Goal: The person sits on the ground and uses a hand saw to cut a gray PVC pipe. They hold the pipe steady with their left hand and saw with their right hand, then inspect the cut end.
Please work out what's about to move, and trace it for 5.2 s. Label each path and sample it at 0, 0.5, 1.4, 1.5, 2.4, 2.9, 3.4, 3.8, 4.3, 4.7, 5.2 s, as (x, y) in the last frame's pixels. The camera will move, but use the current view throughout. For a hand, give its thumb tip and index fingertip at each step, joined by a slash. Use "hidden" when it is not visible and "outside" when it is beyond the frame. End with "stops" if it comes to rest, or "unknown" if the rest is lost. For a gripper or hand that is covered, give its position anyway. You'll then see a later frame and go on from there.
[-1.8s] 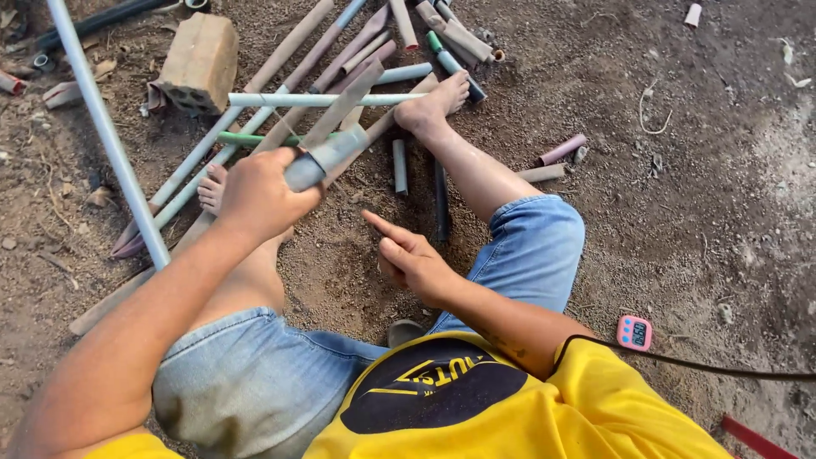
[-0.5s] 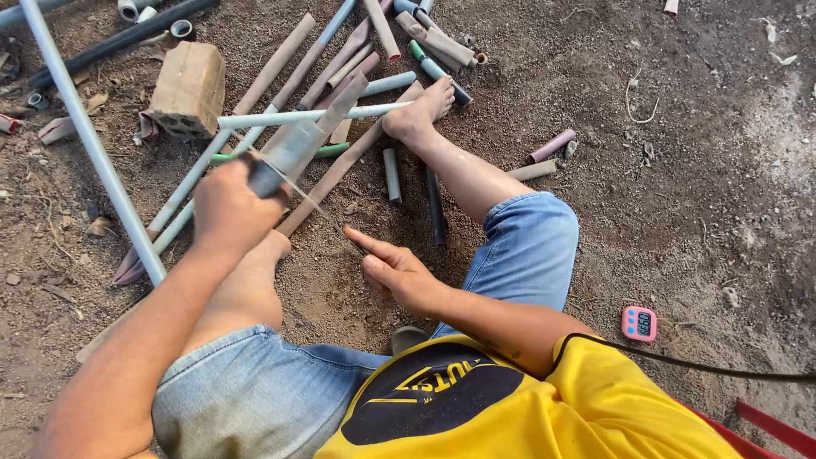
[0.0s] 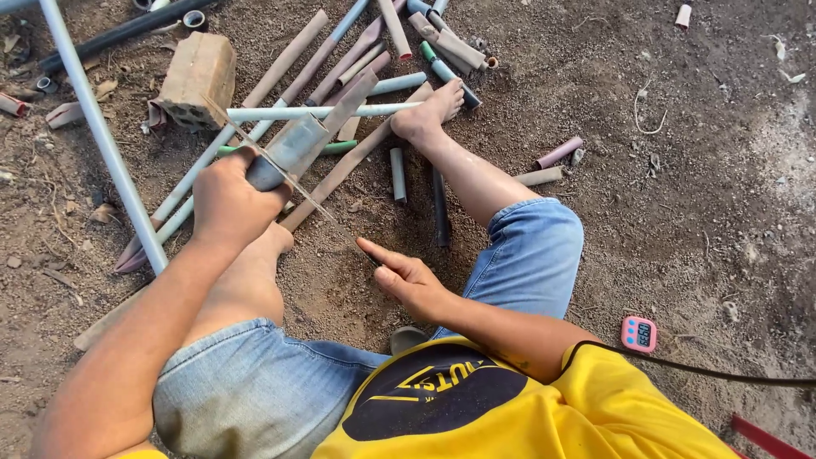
gray PVC pipe with elbow fitting: (273, 164) (275, 159) (286, 162) (277, 161) (283, 175) (283, 178) (313, 193) (291, 171) (285, 158) (296, 176) (294, 164)
hand saw with black handle: (300, 190) (302, 186) (321, 194) (301, 182) (321, 201) (330, 213) (317, 182) (325, 205) (323, 192) (328, 192) (393, 130)
left hand: (285, 185)/(267, 173) (292, 181)/(270, 171) (300, 184)/(282, 173) (292, 177)/(274, 167) (308, 192)/(294, 172) (295, 196)/(287, 182) (320, 201)/(306, 185) (297, 190)/(276, 183) (296, 182)/(282, 171) (307, 201)/(304, 188) (318, 188)/(303, 155)
right hand: (379, 266)/(359, 237) (378, 265)/(359, 234) (381, 258)/(362, 227) (382, 261)/(362, 231) (379, 271)/(365, 243) (377, 273)/(363, 257) (378, 252)/(360, 245) (379, 265)/(360, 257) (395, 266)/(375, 260) (407, 261)/(386, 250) (434, 230)/(419, 222)

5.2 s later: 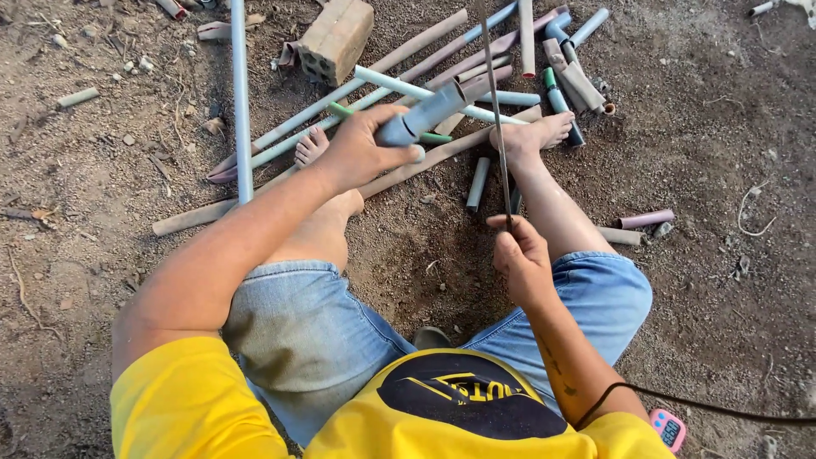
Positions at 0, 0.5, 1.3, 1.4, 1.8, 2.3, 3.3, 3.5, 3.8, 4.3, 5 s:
gray PVC pipe with elbow fitting: (404, 128) (433, 173) (436, 164) (431, 163) (412, 134) (405, 134) (404, 138) (383, 119) (399, 134) (398, 134) (388, 122)
hand saw with black handle: (498, 128) (515, 97) (667, 160) (657, 159) (568, 134) (453, 164) (442, 176) (428, 173) (435, 171) (437, 168) (431, 172)
left hand: (416, 155)/(414, 122) (431, 176)/(450, 153) (436, 155)/(451, 151) (436, 162)/(455, 150) (426, 162)/(429, 118) (421, 158)/(419, 122) (421, 162)/(417, 133) (409, 152)/(401, 125) (414, 157)/(406, 131) (418, 157)/(412, 133) (411, 141)/(402, 118)
right hand: (504, 231)/(491, 220) (480, 168)/(482, 154) (525, 179)/(533, 178) (517, 178)/(521, 176) (503, 211)/(495, 191) (483, 265)/(463, 231) (465, 262)/(458, 230) (461, 267)/(451, 237) (459, 257)/(448, 225) (461, 258)/(449, 226) (453, 266)/(444, 233)

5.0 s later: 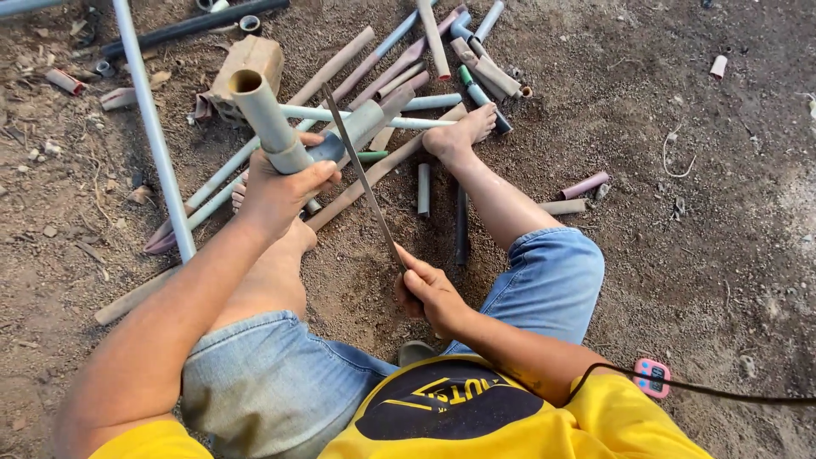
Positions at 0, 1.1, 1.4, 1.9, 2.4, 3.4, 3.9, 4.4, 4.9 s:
gray PVC pipe with elbow fitting: (309, 150) (332, 163) (329, 166) (323, 166) (338, 183) (335, 200) (321, 206) (353, 221) (353, 216)
hand saw with black handle: (367, 189) (389, 189) (379, 188) (369, 185) (355, 181) (360, 218) (350, 213) (362, 195) (365, 187)
left hand: (337, 165)/(323, 143) (307, 146)/(341, 151) (345, 184)/(342, 146) (333, 185)/(325, 175) (335, 199)/(330, 192) (348, 215)/(346, 198) (334, 182)/(336, 184) (362, 196)/(358, 205) (367, 185)/(366, 197)
right hand: (411, 274)/(395, 245) (427, 265)/(414, 234) (422, 273)/(412, 241) (422, 275)/(408, 241) (412, 260)/(396, 232) (401, 265)/(383, 239) (451, 249)/(458, 209) (457, 120)/(498, 106) (500, 84)/(495, 89)

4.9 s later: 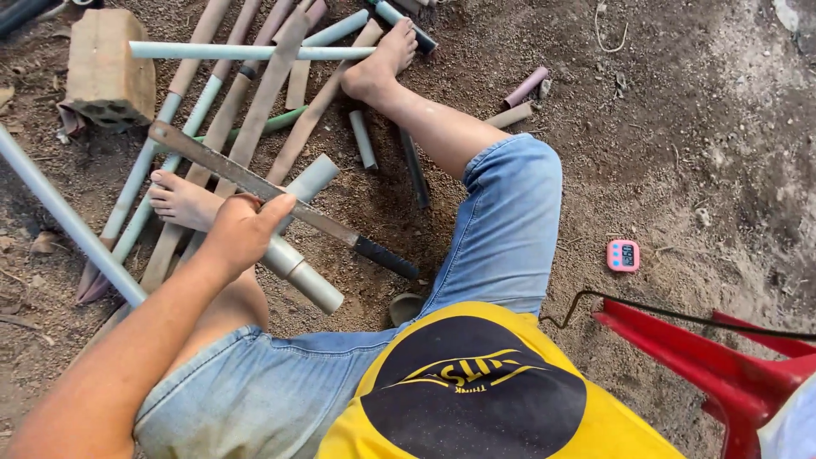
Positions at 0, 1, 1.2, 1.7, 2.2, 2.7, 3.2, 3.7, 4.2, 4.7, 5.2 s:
gray PVC pipe with elbow fitting: (281, 240) (271, 213) (267, 221) (266, 223) (263, 226) (238, 208) (230, 204) (229, 211) (268, 229) (196, 203) (203, 183)
hand saw with black handle: (283, 201) (270, 181) (270, 190) (265, 191) (261, 192) (250, 182) (236, 177) (235, 185) (255, 190) (334, 215) (412, 182)
black smartphone: hidden hidden outside outside outside (697, 250) (638, 288) (632, 290) stops
left hand: (284, 201)/(289, 211) (268, 179)/(274, 200) (263, 183)/(264, 210) (261, 185)/(261, 210) (256, 187)/(258, 208) (225, 171)/(239, 189) (217, 158)/(228, 195) (236, 172)/(234, 201) (282, 189)/(272, 215) (212, 174)/(195, 182) (224, 180)/(207, 165)
right hand: (406, 20)/(401, 24) (411, 16)/(415, 18) (411, 25)/(415, 25) (420, 27)/(417, 32) (425, 28)/(421, 33) (427, 30)/(415, 35) (410, 35)/(410, 42) (470, 120)/(477, 101) (345, 263)/(323, 213) (384, 302)/(366, 250) (415, 273)/(433, 215)

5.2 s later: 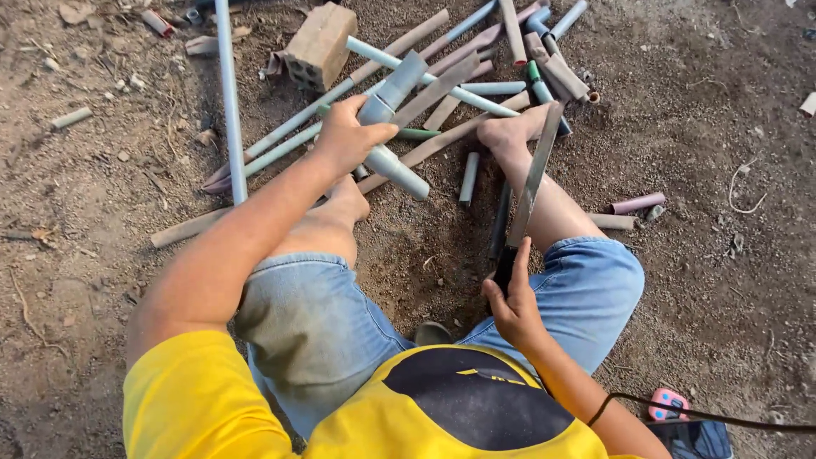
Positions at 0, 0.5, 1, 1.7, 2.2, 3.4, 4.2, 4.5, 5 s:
gray PVC pipe with elbow fitting: (379, 128) (395, 135) (405, 149) (371, 130) (379, 139) (390, 148) (398, 179) (378, 146) (365, 143)
hand saw with black handle: (527, 204) (427, 170) (427, 159) (414, 191) (414, 181) (415, 177) (417, 189) (410, 193) (403, 189)
left hand: (395, 131)/(387, 118) (398, 154)/(392, 141) (401, 170)/(400, 157) (382, 156)/(379, 144) (388, 167)/(385, 154) (396, 170)/(393, 160) (401, 193)/(396, 181) (393, 167)/(382, 159) (386, 161)/(374, 152)
right hand: (491, 283)/(532, 240) (474, 256)/(464, 224) (467, 240)/(441, 231) (459, 264)/(433, 255) (459, 260)/(436, 253) (457, 256)/(432, 247) (460, 264)/(434, 255) (456, 268)/(432, 259) (449, 268)/(426, 259)

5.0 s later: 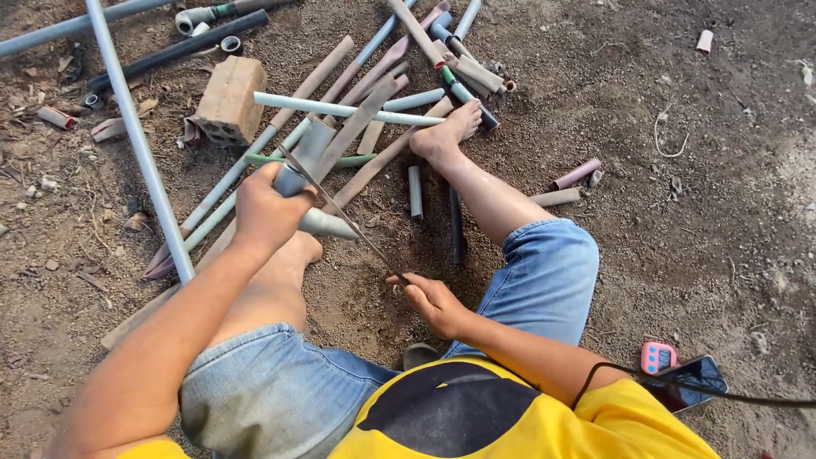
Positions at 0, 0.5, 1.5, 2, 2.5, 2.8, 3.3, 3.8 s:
gray PVC pipe with elbow fitting: (293, 181) (304, 174) (322, 168) (329, 172) (308, 166) (328, 184) (323, 185) (311, 189)
hand saw with black handle: (344, 217) (352, 210) (376, 203) (378, 203) (361, 200) (356, 194) (354, 199) (346, 206)
left hand: (320, 194)/(305, 187) (325, 194)/(313, 183) (336, 190)/(327, 180) (340, 196)/(332, 184) (328, 193)/(321, 181) (340, 206)/(333, 193) (337, 206)/(328, 199) (326, 211)/(321, 206)
right hand: (409, 281)/(386, 278) (413, 275)/(389, 271) (426, 269)/(403, 269) (426, 269)/(402, 266) (417, 267)/(392, 270) (413, 265)/(390, 265) (410, 272)/(387, 273) (405, 276)/(382, 277)

